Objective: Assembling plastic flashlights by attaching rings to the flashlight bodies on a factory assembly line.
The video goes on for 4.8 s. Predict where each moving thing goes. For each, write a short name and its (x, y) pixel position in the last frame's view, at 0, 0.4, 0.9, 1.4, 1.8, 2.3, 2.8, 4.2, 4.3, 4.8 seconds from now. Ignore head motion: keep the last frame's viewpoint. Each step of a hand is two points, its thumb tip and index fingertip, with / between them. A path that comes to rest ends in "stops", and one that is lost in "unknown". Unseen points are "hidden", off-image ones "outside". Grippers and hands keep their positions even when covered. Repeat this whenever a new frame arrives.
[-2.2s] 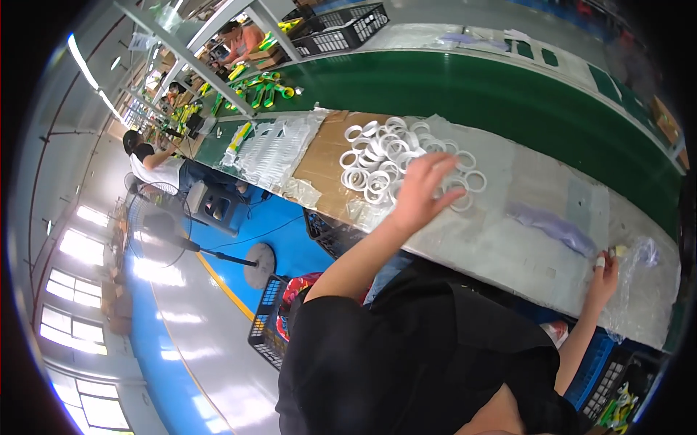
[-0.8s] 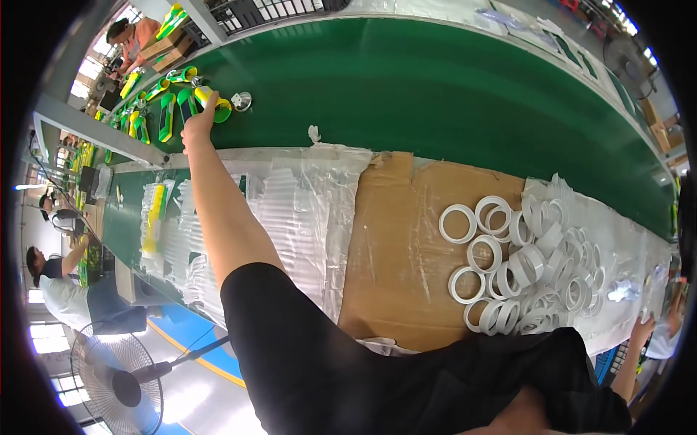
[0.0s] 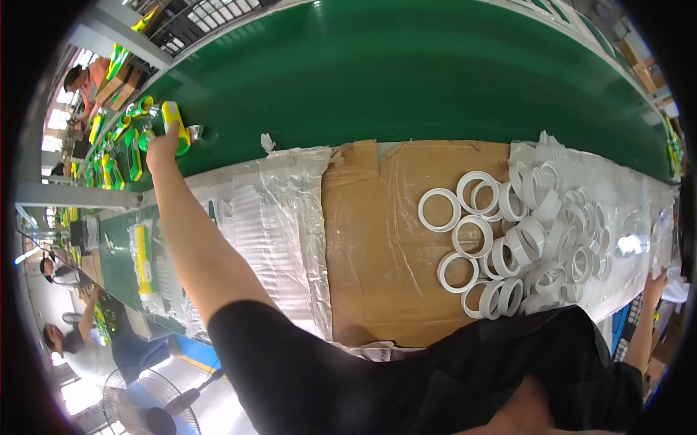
green and yellow flashlight: (174, 125) (199, 88) (661, 255) (661, 244) (656, 264) (644, 275) (630, 280) (641, 221) (643, 225) (636, 265)
green and yellow flashlight: (149, 137) (224, 78) (672, 243) (667, 207) (653, 218) stops
yellow and green flashlight with white rim: (143, 259) (143, 259) (143, 259) (143, 259) (143, 259) (143, 259) (143, 259) (146, 254) (141, 235) (539, 160)
left hand: (177, 121)/(163, 140) (190, 102)/(202, 100) (648, 280)/(646, 252) (657, 223)/(653, 214) (637, 205)/(640, 187) (327, 259)/(260, 255) (264, 289)/(234, 295) (156, 261)/(149, 278) (153, 250)/(148, 269) (505, 201)/(488, 186)
right hand: (654, 271)/(665, 265) (656, 231)/(663, 219) (660, 270)/(678, 262) (654, 261)/(667, 245) (663, 255)/(656, 243) (663, 268)/(649, 239) (655, 263)/(641, 236) (666, 195)/(651, 174) (666, 200)/(652, 179) (666, 239)/(650, 221)

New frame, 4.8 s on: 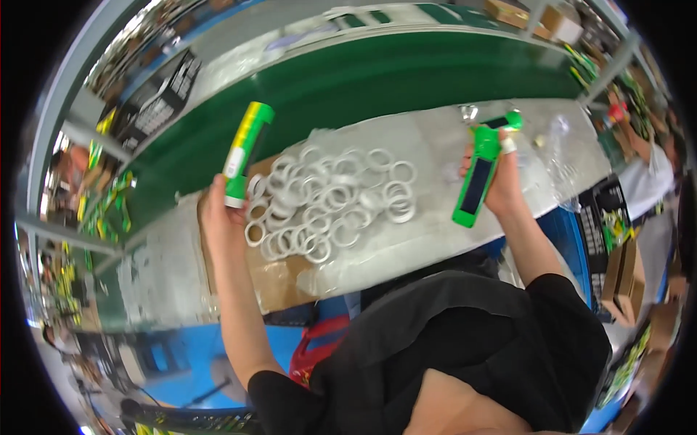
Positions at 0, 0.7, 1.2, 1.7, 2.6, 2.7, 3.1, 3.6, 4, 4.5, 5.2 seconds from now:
green and yellow flashlight: (478, 177) (545, 222) (559, 220) (554, 213) (483, 219) (486, 217) (495, 224) (493, 224) (482, 236) (482, 226) (473, 215)
yellow and green flashlight with white rim: (247, 152) (540, 114) (541, 126) stops
left hand: (218, 177)/(230, 176) (531, 110)/(522, 107) (532, 142)/(529, 129) (488, 135)/(475, 110) (494, 218)/(493, 204) (495, 222)/(491, 198) (449, 189)/(442, 162) (482, 204)/(489, 182) (462, 225)/(475, 203) (462, 217)/(472, 194) (448, 203)/(445, 181)
right hand: (504, 128)/(472, 129) (564, 200)/(547, 190) (573, 204)/(559, 195) (575, 193)/(551, 179) (463, 224)/(452, 203) (466, 220)/(456, 200) (499, 206)/(477, 194) (499, 208)/(464, 197) (482, 218)/(449, 216) (470, 212)/(445, 203) (448, 210)/(432, 180)

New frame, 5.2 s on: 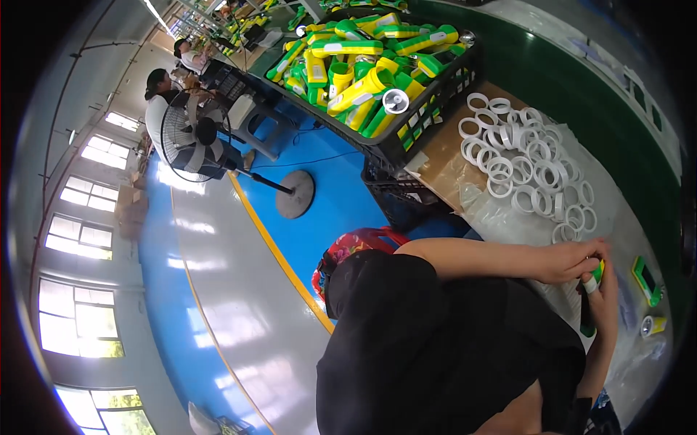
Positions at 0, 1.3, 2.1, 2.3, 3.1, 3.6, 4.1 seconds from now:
green and yellow flashlight: (590, 296) (590, 294) (590, 313) (590, 315) (609, 301) (599, 312) (616, 318)
left hand: (593, 266)/(604, 253) (609, 243)/(614, 249) (588, 326)/(630, 291) (587, 333)/(631, 294) (611, 299)/(630, 278) (608, 289)/(619, 289) (594, 256)/(612, 231)
right hand: (586, 271)/(595, 245) (592, 273)/(595, 254) (598, 284)/(601, 263) (596, 287)/(602, 262) (598, 299)/(614, 271) (606, 295)/(609, 273) (625, 322)/(628, 297)

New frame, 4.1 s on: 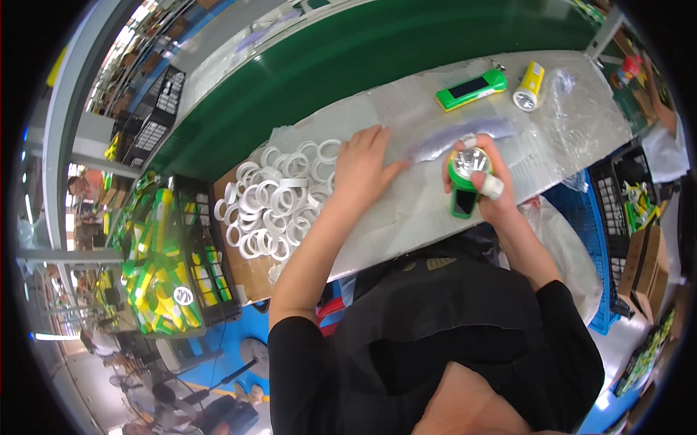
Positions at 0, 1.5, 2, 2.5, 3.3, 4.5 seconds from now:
green and yellow flashlight: (467, 181) (407, 169) (417, 171) (411, 174) (411, 178) (400, 178)
white plastic ring: hidden (407, 136) (427, 139) (418, 135) (413, 135) (400, 158)
left hand: (401, 164)/(387, 129) (412, 175)/(408, 140) (435, 167)/(426, 143) (427, 165)/(420, 138) (417, 167)/(414, 143) (395, 202)/(392, 144)
right hand: (476, 173)/(458, 146) (422, 159)/(416, 121) (443, 152)/(428, 126) (418, 150)/(429, 111) (406, 163)/(399, 115) (379, 204)/(388, 155)

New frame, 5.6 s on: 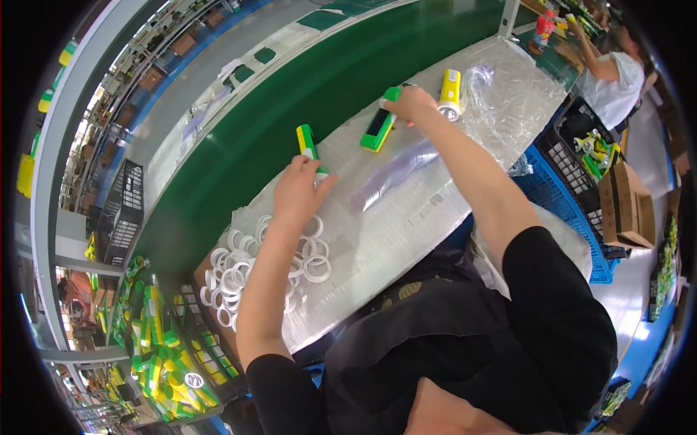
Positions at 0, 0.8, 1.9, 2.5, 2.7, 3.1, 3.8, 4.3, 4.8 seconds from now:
green and yellow flashlight: (381, 120) (380, 247) (407, 245) (381, 273) (373, 268) (347, 235) (349, 236) (367, 229) (380, 222)
white plastic ring: hidden hidden hidden hidden hidden hidden (337, 213) (370, 195) (378, 186)
left hand: (333, 182)/(320, 167) (357, 198)/(365, 183) (361, 214)/(343, 188) (370, 254)/(374, 227) (362, 249)/(362, 221) (313, 228)/(302, 221) (355, 241)/(340, 213) (388, 218)/(372, 199) (396, 214)/(384, 194)
right hand: (381, 108)/(403, 103) (374, 259)/(351, 230) (397, 224)/(382, 214) (371, 252)/(357, 241) (364, 245)/(348, 232) (341, 224)/(330, 201) (358, 229)/(335, 180) (400, 196)/(370, 185) (387, 206)/(398, 168)

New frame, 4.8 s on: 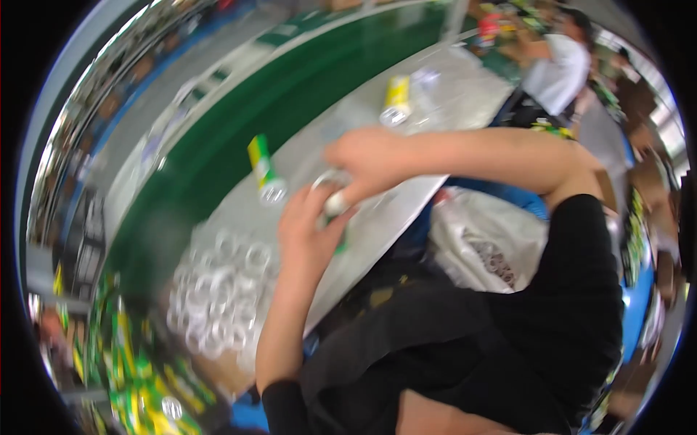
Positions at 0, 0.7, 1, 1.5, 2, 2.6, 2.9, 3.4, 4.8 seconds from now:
green and yellow flashlight: (265, 169) (265, 169) (265, 169) (265, 169) (265, 169) (265, 169) (268, 170) (221, 142) (197, 161)
green and yellow flashlight: (335, 217) (326, 222) (322, 227) (318, 220) (296, 190) (253, 119) (181, 143) stops
yellow and green flashlight with white rim: (396, 100) (396, 100) (396, 100) (396, 100) (396, 100) (396, 100) (403, 97) (316, 76) (295, 89)
white plastic ring: (272, 191) (272, 191) (272, 191) (272, 191) (272, 191) (272, 191) (275, 193) (228, 152) (199, 176)
white plastic ring: (330, 185) (312, 192) (306, 198) (302, 201) (257, 173) (220, 126) (170, 162) stops
left hand: (350, 210)/(336, 191) (340, 211)/(321, 194) (326, 218)/(312, 199) (312, 210)/(293, 204) (259, 163)/(257, 140) (229, 112)/(221, 112) (282, 157)/(255, 151) (221, 140)/(206, 130) (277, 207)/(282, 187)
right hand: (341, 204)/(348, 167) (330, 215)/(338, 178) (315, 223)/(323, 189) (309, 257)/(310, 219) (305, 209)/(298, 209) (319, 93)/(329, 79) (395, 104)/(397, 80) (325, 79)/(321, 63) (331, 253)/(312, 243)

